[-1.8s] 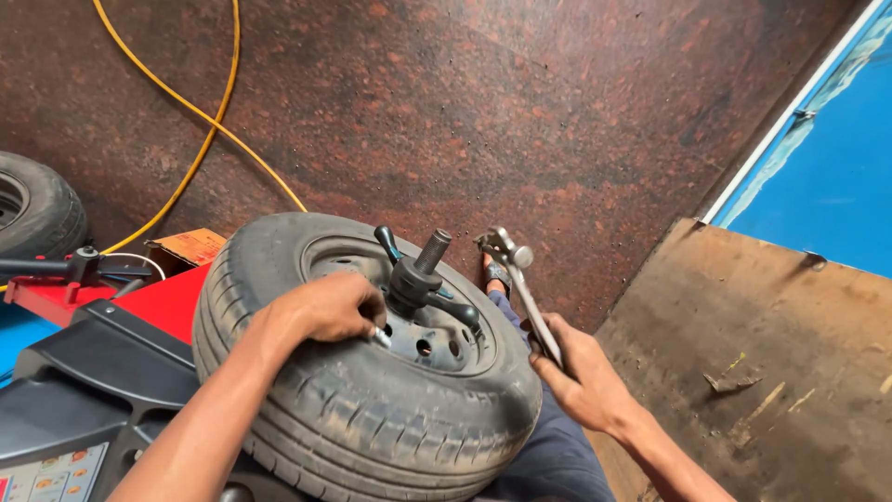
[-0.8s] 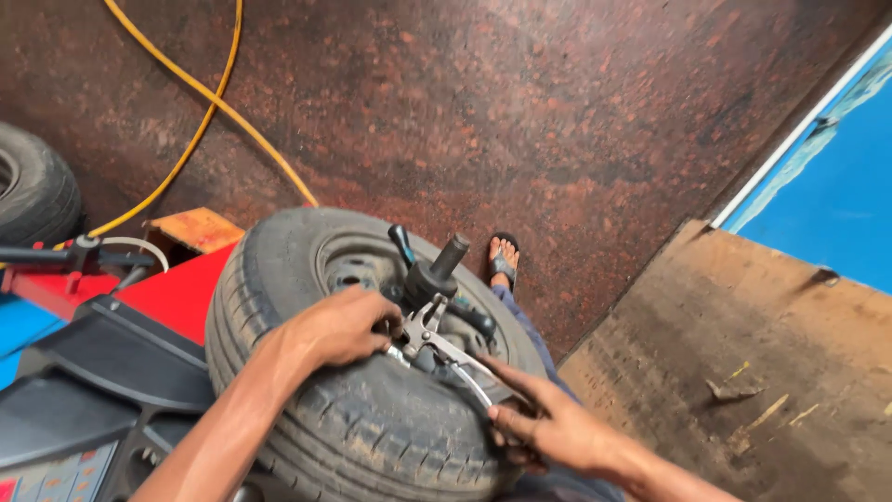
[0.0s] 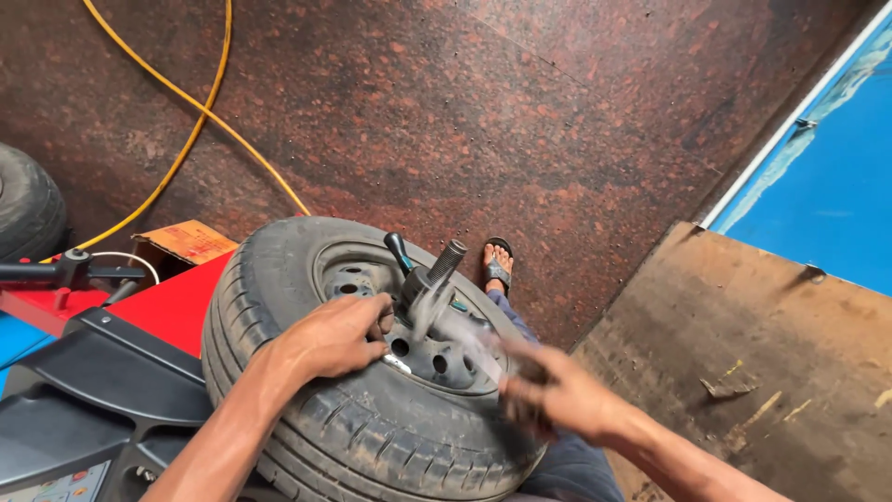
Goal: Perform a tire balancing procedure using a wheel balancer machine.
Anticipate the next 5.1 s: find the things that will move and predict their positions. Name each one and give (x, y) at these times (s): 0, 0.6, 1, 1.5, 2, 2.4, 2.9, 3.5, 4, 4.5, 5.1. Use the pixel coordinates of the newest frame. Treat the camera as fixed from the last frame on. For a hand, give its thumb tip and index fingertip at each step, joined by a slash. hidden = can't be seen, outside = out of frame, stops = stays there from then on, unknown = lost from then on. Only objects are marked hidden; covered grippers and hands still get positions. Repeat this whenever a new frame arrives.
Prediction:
car wheel with worn tire on steel rim: (376, 358) (375, 353) (379, 358) (370, 361) (360, 395) outside (387, 500) outside outside outside outside
silver wheel weight hammer pliers: (467, 335) (461, 329) (527, 270) (453, 378) (453, 363) (531, 384) (402, 458) outside outside (248, 473) (220, 461)
left hand: (379, 346)/(383, 317) (384, 345)/(376, 323) (383, 344)/(377, 321) (384, 348)/(378, 325) (360, 354)/(351, 330) outside outside/(339, 489) outside outside outside outside
right hand: (498, 382)/(491, 330) (499, 381)/(494, 324) (507, 368)/(514, 309) (494, 412)/(485, 342) (491, 435)/(475, 361) (536, 471)/(560, 394) outside/(470, 475) outside outside outside/(327, 457) (309, 490)/(312, 449)

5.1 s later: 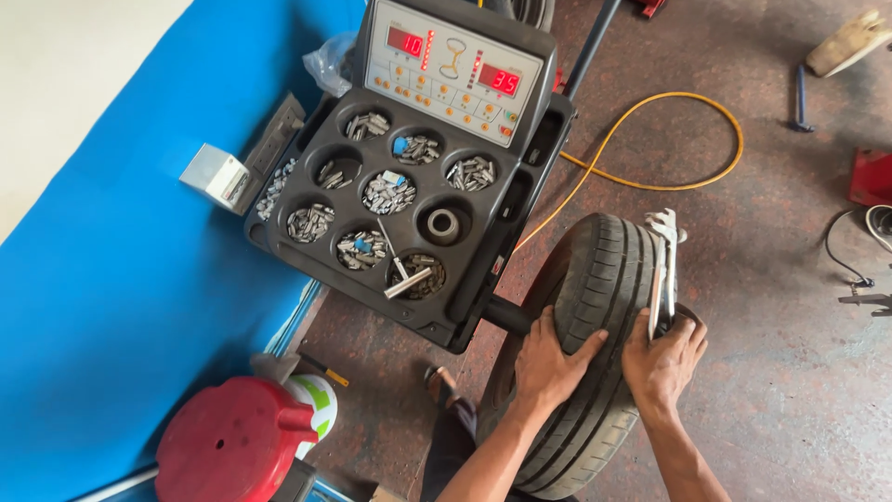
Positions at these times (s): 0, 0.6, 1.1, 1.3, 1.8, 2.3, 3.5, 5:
car wheel with worn tire on steel rim: (578, 356) (581, 333) (580, 323) (586, 326) (583, 314) (584, 307) (565, 311) (562, 311)
silver wheel weight hammer pliers: (665, 269) (665, 258) (658, 246) (664, 246) (656, 239) (647, 231) (518, 244) (498, 257)
small gray clip-on wheel weight: hidden hidden hidden hidden hidden (465, 284) (542, 309) (537, 319)
metal T-handle tool: (403, 273) (400, 268) (374, 238) (368, 216) (375, 247) stops
left hand: (604, 337)/(541, 306) (444, 286)/(441, 260) (387, 256)/(384, 235) (377, 229)/(373, 209) (443, 271)/(434, 271) (478, 275)/(479, 274) (556, 300)/(556, 301) (545, 310)/(547, 316)
right hand: (643, 315)/(671, 317) (651, 306)/(679, 305) (655, 299)/(681, 300) (660, 298)/(684, 302) (660, 291)/(686, 291) (664, 285)/(691, 283) (576, 252)/(561, 242) (569, 265)/(539, 265)

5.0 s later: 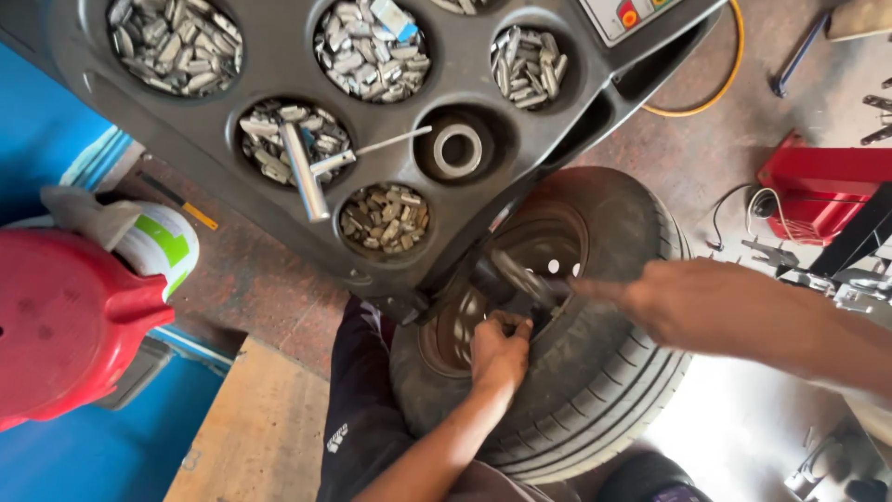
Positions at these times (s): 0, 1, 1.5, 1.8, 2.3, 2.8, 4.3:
car wheel with worn tire on steel rim: (546, 323) (572, 334) (588, 340) (588, 340) (588, 340) (588, 340) hidden
silver wheel weight hammer pliers: (557, 289) (394, 5) hidden hidden hidden hidden hidden
left hand: (530, 323)/(526, 326) (589, 445)/(560, 361) unknown
right hand: (632, 316)/(573, 282) (461, 133)/(495, 32) unknown

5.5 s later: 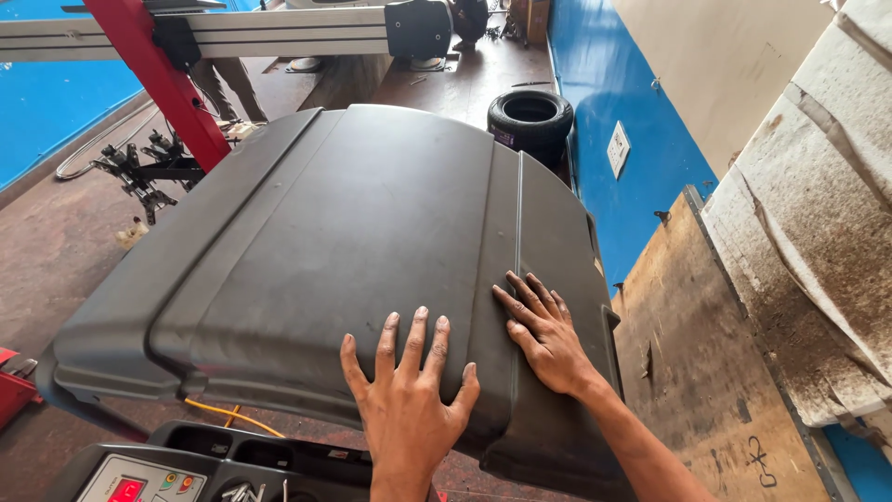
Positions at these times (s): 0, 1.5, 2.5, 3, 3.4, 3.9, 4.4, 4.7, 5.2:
left hand: (467, 363)/(442, 324) (463, 362)/(443, 326) (465, 386)/(444, 360) stops
right hand: (512, 323)/(497, 286) (510, 327)/(499, 290) (520, 344)/(507, 305) stops

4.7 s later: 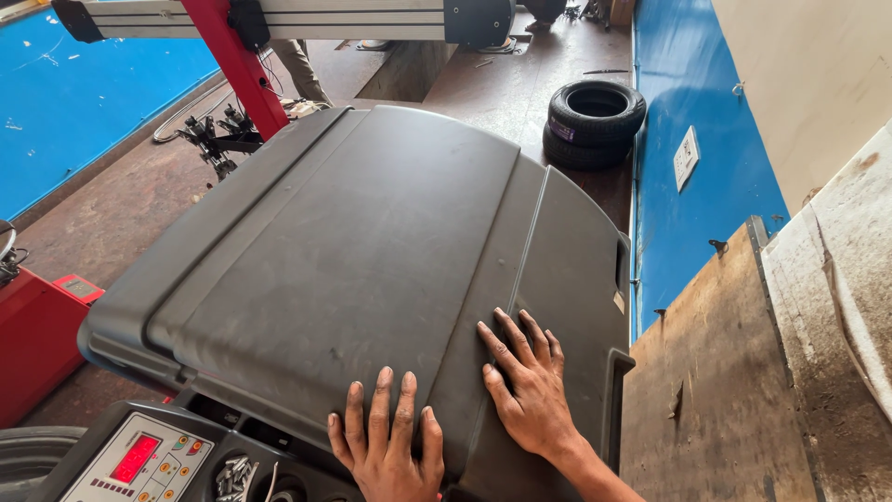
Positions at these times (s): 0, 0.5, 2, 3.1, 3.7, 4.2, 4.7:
car wheel with worn tire on steel rim: hidden hidden hidden hidden hidden (469, 346) (397, 311)
dark gray balancer safety hood: (375, 284) (375, 284) (375, 284) (443, 297) (353, 293) (295, 270) (86, 235)
left hand: (426, 407)/(407, 378) (425, 408)/(407, 377) (421, 409)/(405, 377) outside/(447, 472) outside/(390, 498) unknown
right hand: (488, 368)/(481, 327) (487, 368)/(480, 327) (484, 364)/(479, 323) (528, 390)/(521, 345) (603, 421)/(595, 374) (486, 267)/(458, 218) (297, 168)/(270, 107)

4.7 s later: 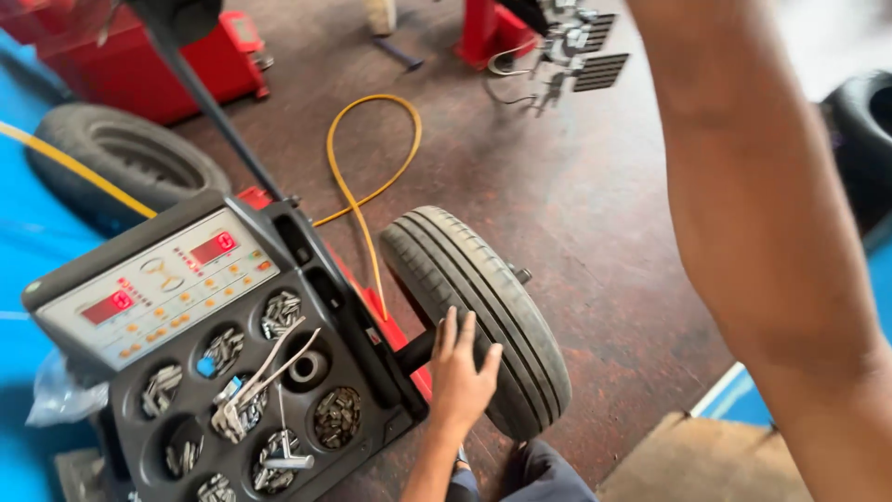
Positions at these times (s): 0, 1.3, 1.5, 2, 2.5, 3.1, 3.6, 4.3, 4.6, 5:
car wheel with worn tire on steel rim: (477, 318) (471, 202) (464, 213) (474, 199) (476, 223) (470, 198) (463, 189) (463, 191) stops
black quick-release wing nut: (513, 276) (513, 276) (513, 276) (513, 276) (496, 254) (490, 255) (485, 253) (487, 232) stops
left hand: (497, 347)/(467, 313) (507, 274)/(462, 255) (514, 286)/(472, 268) (502, 273)/(457, 253) (454, 281)/(414, 300) (467, 261)/(409, 254) (467, 252)/(408, 240) (472, 251)/(419, 239) (469, 250)/(415, 240) (467, 256)/(414, 247)
right hand: (475, 92)/outside (481, 262)/(479, 234) (483, 134)/(485, 101) (558, 244)/(543, 253) (488, 244)/(497, 251) (456, 239)/(469, 242) (514, 261)/(519, 268) (488, 266)/(486, 245) (550, 300)/(548, 301) (498, 288)/(501, 303)

